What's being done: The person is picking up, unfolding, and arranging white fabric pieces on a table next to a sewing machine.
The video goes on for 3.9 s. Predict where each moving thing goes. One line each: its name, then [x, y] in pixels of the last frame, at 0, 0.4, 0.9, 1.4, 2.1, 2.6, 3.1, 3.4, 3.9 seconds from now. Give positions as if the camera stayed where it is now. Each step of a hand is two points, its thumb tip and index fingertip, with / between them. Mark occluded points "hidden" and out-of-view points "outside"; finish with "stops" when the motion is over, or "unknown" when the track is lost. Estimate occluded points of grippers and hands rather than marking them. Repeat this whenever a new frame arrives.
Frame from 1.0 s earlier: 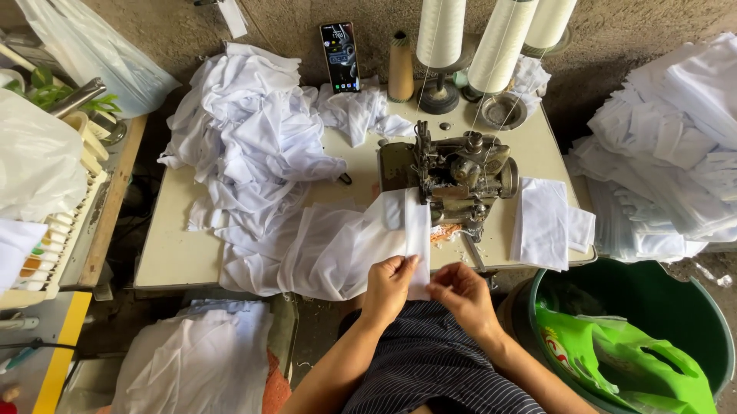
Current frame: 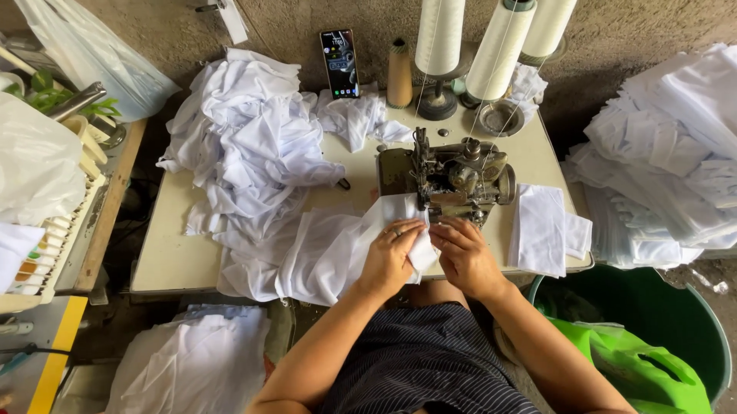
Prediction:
white fabric piece: [362, 244] [359, 238] [358, 236] [358, 229] [346, 227] [336, 233] [358, 258] [365, 252] [277, 131]
left hand: [416, 238]/[427, 229] [423, 239]/[426, 225] [421, 240]/[431, 228] [420, 238]/[427, 226] [423, 222]/[424, 219] [405, 187]/[399, 170] [446, 256]/[447, 240] [433, 289]/[434, 257] [293, 173]/[245, 148]
right hand: [441, 244]/[428, 237] [439, 240]/[424, 235] [438, 239]/[428, 234] [442, 233]/[428, 225] [449, 235]/[436, 228] [428, 276]/[429, 260] [391, 297]/[398, 284] [394, 294]/[395, 281] [392, 298]/[387, 282]

